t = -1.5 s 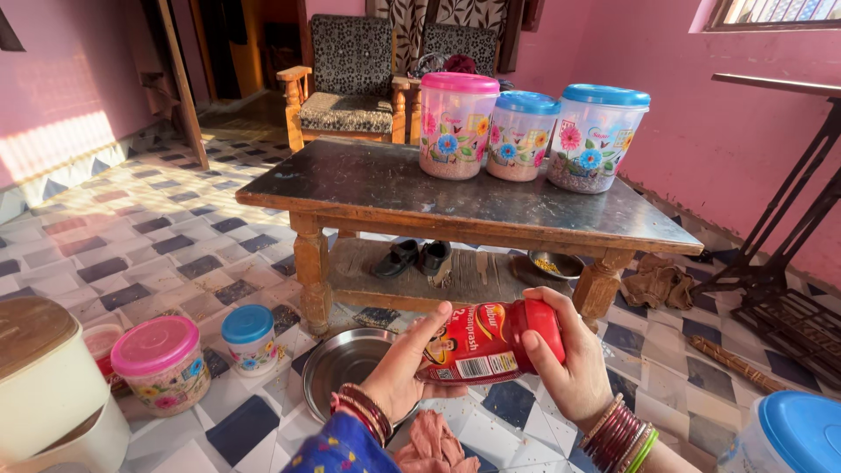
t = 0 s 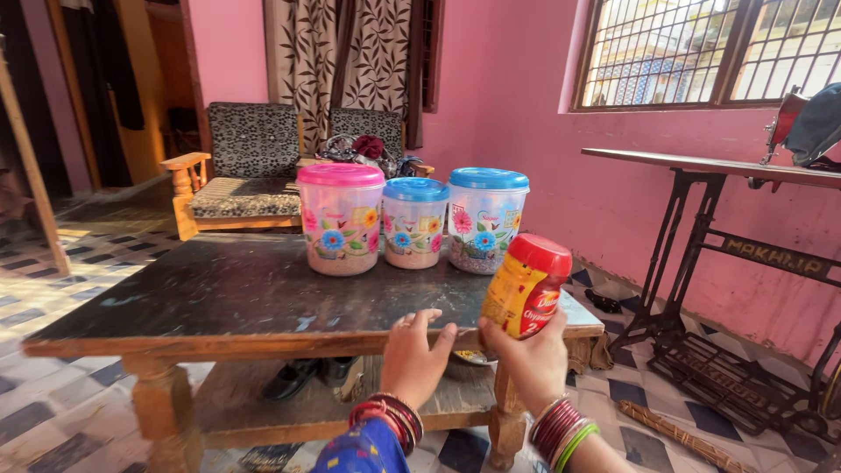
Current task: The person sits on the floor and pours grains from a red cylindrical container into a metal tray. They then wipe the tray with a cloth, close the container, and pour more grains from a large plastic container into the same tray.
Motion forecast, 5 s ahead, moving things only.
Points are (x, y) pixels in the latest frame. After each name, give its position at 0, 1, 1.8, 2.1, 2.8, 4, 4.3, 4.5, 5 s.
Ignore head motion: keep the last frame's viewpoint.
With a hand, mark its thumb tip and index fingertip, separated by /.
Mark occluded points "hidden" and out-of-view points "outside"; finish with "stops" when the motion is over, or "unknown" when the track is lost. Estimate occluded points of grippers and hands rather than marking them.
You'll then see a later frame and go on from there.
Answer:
red Chyawanprash jar: (526, 289) (524, 269) stops
left hand: (450, 328)/(436, 316) (539, 401)/(538, 383) outside outside outside outside outside outside outside
right hand: (485, 321)/(542, 307) (598, 406)/(614, 386) outside outside outside/(351, 459) outside outside outside outside

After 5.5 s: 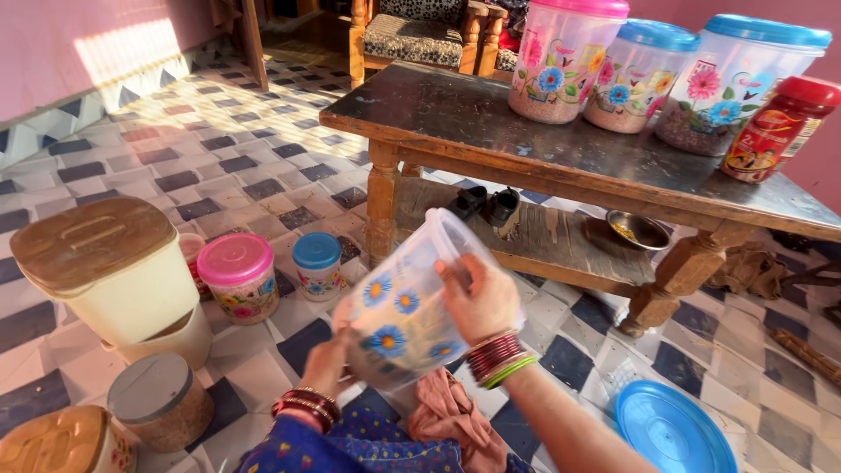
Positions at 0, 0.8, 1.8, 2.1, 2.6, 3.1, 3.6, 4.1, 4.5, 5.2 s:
large clear container with blue flowers: (418, 305) (413, 285) (535, 352) (472, 338) (425, 341) (436, 332) (446, 320) (466, 311) (409, 298) (364, 296)
left hand: (343, 325)/(355, 344) (358, 285)/(354, 311) (474, 334)/(472, 360) (423, 312)/(411, 344) (381, 302)/(347, 331) (403, 287)/(366, 308) (424, 268)/(385, 272) (453, 260)/(424, 256) (362, 274)/(335, 264) (342, 299)/(328, 283)
right hand: (436, 266)/(455, 277) (437, 244)/(446, 255) (576, 307)/(586, 326) (546, 301)/(545, 318) (507, 310)/(497, 328) (517, 315)/(505, 327) (528, 314)/(515, 326) (544, 320)/(534, 329) (481, 285)/(475, 297) (359, 331)/(368, 306)

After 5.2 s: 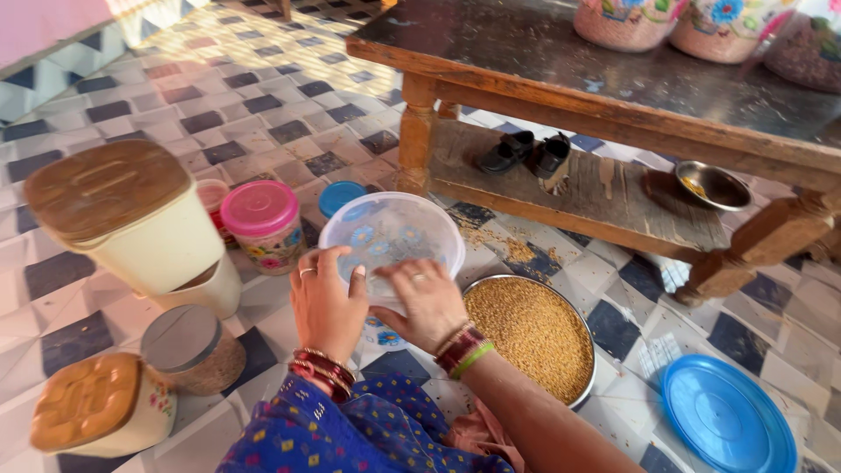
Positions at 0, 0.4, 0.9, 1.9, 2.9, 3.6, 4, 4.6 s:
large clear container with blue flowers: (390, 263) (403, 266) (403, 266) (403, 266) (488, 322) (494, 302) (497, 304) (492, 313)
round steel tray: (523, 342) (529, 344) (565, 353) (636, 359) stops
salmon-pink cloth: (480, 434) (480, 434) (480, 434) (518, 384) (489, 316) (447, 298) (449, 314) hidden
left hand: (365, 270)/(349, 252) (487, 310)/(490, 296) (499, 341)/(499, 321) (408, 277)/(374, 256) (485, 249)/(493, 237) (490, 237)/(503, 230) (496, 239)/(510, 233) (504, 253)/(519, 247)
right hand: (384, 305)/(394, 278) (446, 347)/(451, 310) (494, 347)/(493, 322) (547, 354)/(537, 337) (482, 367)/(464, 324) (399, 305)/(397, 280) (430, 309)/(434, 304) (464, 317)/(465, 301)

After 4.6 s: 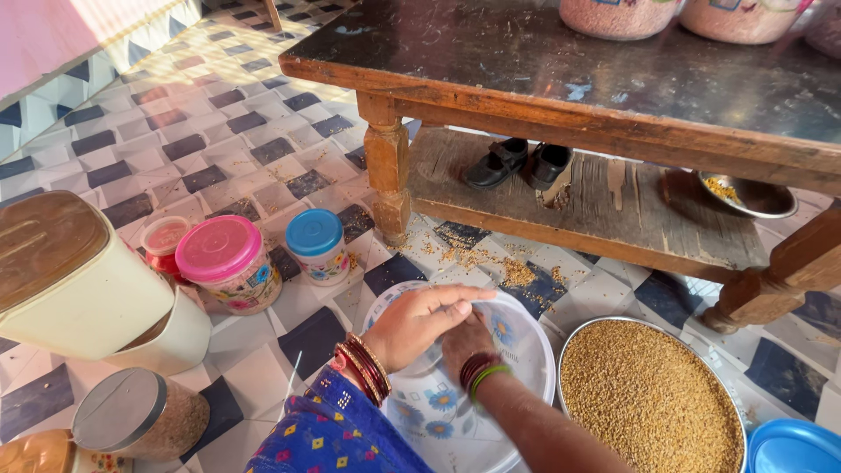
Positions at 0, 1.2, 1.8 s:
left hand: (465, 306)/(488, 294) (453, 310)/(475, 293) (441, 310)/(463, 292)
right hand: (447, 357)/(450, 336) (463, 361)/(452, 326) (419, 305)/(395, 299)

